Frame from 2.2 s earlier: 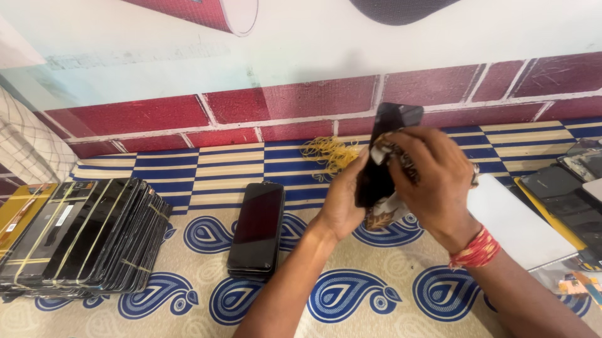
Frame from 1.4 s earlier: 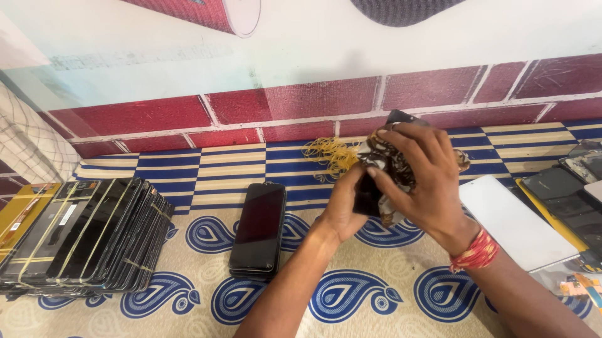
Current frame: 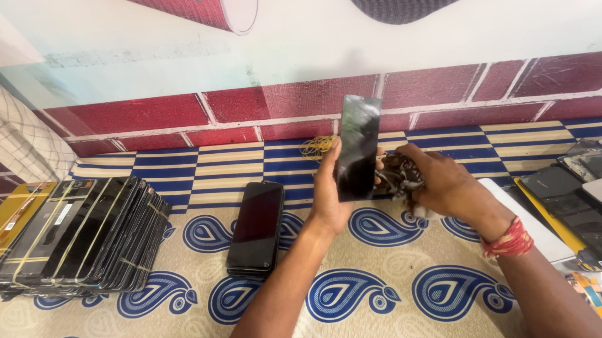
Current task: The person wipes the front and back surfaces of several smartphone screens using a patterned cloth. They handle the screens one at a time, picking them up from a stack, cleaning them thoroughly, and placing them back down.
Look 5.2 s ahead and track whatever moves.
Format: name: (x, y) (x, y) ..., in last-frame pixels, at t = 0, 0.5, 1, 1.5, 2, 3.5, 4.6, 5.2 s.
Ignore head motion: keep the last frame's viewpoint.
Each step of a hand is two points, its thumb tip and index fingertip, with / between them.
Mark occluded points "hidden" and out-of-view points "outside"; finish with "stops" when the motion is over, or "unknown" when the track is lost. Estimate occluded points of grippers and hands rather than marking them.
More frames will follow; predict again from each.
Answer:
black smartphone screen: (358, 148) (357, 148) (377, 161) (372, 154) (381, 163) (390, 162) (387, 166) (383, 165)
brown and white patterned cloth: (402, 177) (428, 134) (399, 142) (371, 159) (413, 143) (449, 137) (414, 151) (398, 159)
left hand: (334, 142)/(371, 140) (333, 142)/(371, 138) (359, 151)/(390, 161) (343, 150)/(372, 149) (358, 151)/(393, 153) (357, 151)/(404, 164) (368, 154)/(400, 177) (364, 151)/(395, 168)
right hand: (414, 199)/(401, 152) (454, 141)/(431, 124) (402, 162)/(394, 140) (366, 196)/(370, 184) (400, 162)/(420, 114) (436, 143)/(465, 114) (408, 160)/(409, 119) (387, 174)/(392, 132)

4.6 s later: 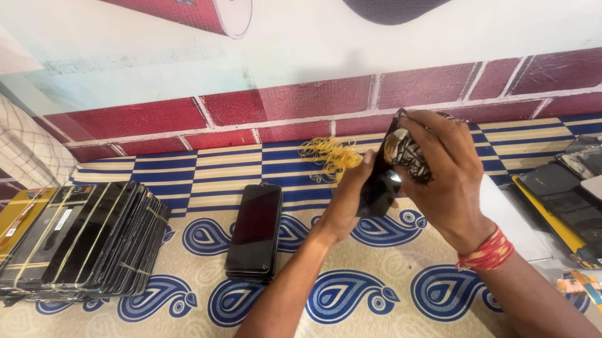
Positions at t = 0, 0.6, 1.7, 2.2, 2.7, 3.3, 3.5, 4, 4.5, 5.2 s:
black smartphone screen: (384, 167) (380, 166) (377, 167) (378, 166) (377, 164) stops
brown and white patterned cloth: (410, 152) (394, 161) (401, 158) (403, 155) (404, 154) (382, 174) (398, 159) (416, 147) stops
left hand: (365, 156)/(397, 178) (361, 153)/(392, 170) (367, 156)/(396, 178) (368, 157)/(397, 179) (364, 154)/(395, 174) (347, 147)/(383, 155) (352, 154)/(387, 165) (348, 148)/(393, 156) (353, 150)/(393, 158) (354, 152)/(395, 158)
right hand: (404, 161)/(405, 121) (384, 176)/(387, 134) (388, 163)/(395, 121) (389, 161)/(400, 115) (397, 164)/(402, 118) (373, 185)/(366, 149) (384, 172)/(385, 133) (406, 156)/(407, 116) (402, 157)/(402, 115) (406, 153)/(408, 114)

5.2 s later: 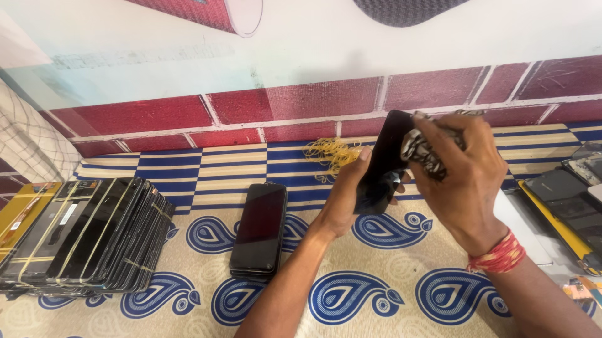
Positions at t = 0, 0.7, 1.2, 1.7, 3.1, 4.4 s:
black smartphone screen: (385, 161) (385, 160) (383, 159) (375, 158) (347, 141) (329, 140)
brown and white patterned cloth: (425, 150) (417, 154) (411, 160) (424, 154) (377, 192) (365, 201)
left hand: (363, 153)/(403, 160) (361, 152)/(400, 162) (357, 147)/(397, 158) (341, 146)/(392, 151) (309, 140)/(357, 137) (295, 139)/(341, 128)
right hand: (414, 156)/(418, 116) (405, 162)/(411, 121) (395, 168)/(401, 125) (417, 164)/(409, 126) (373, 212)/(354, 179) (359, 222)/(343, 185)

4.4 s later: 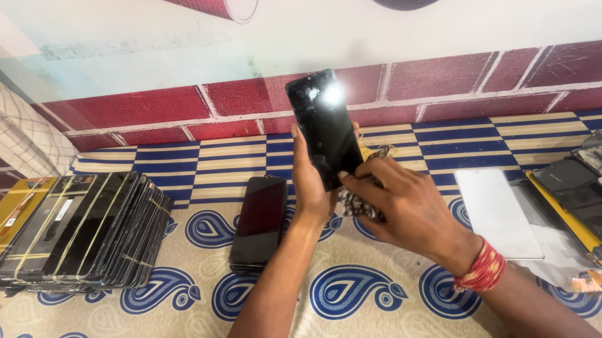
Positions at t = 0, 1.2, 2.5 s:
black smartphone screen: (326, 130) (376, 148) (385, 150)
brown and white patterned cloth: (364, 192) (414, 147) (398, 163)
left hand: (290, 129)/(339, 117) (346, 140)/(378, 131) (354, 143)/(392, 138)
right hand: (358, 215)/(342, 177) (405, 159)/(404, 112) (390, 175)/(385, 127)

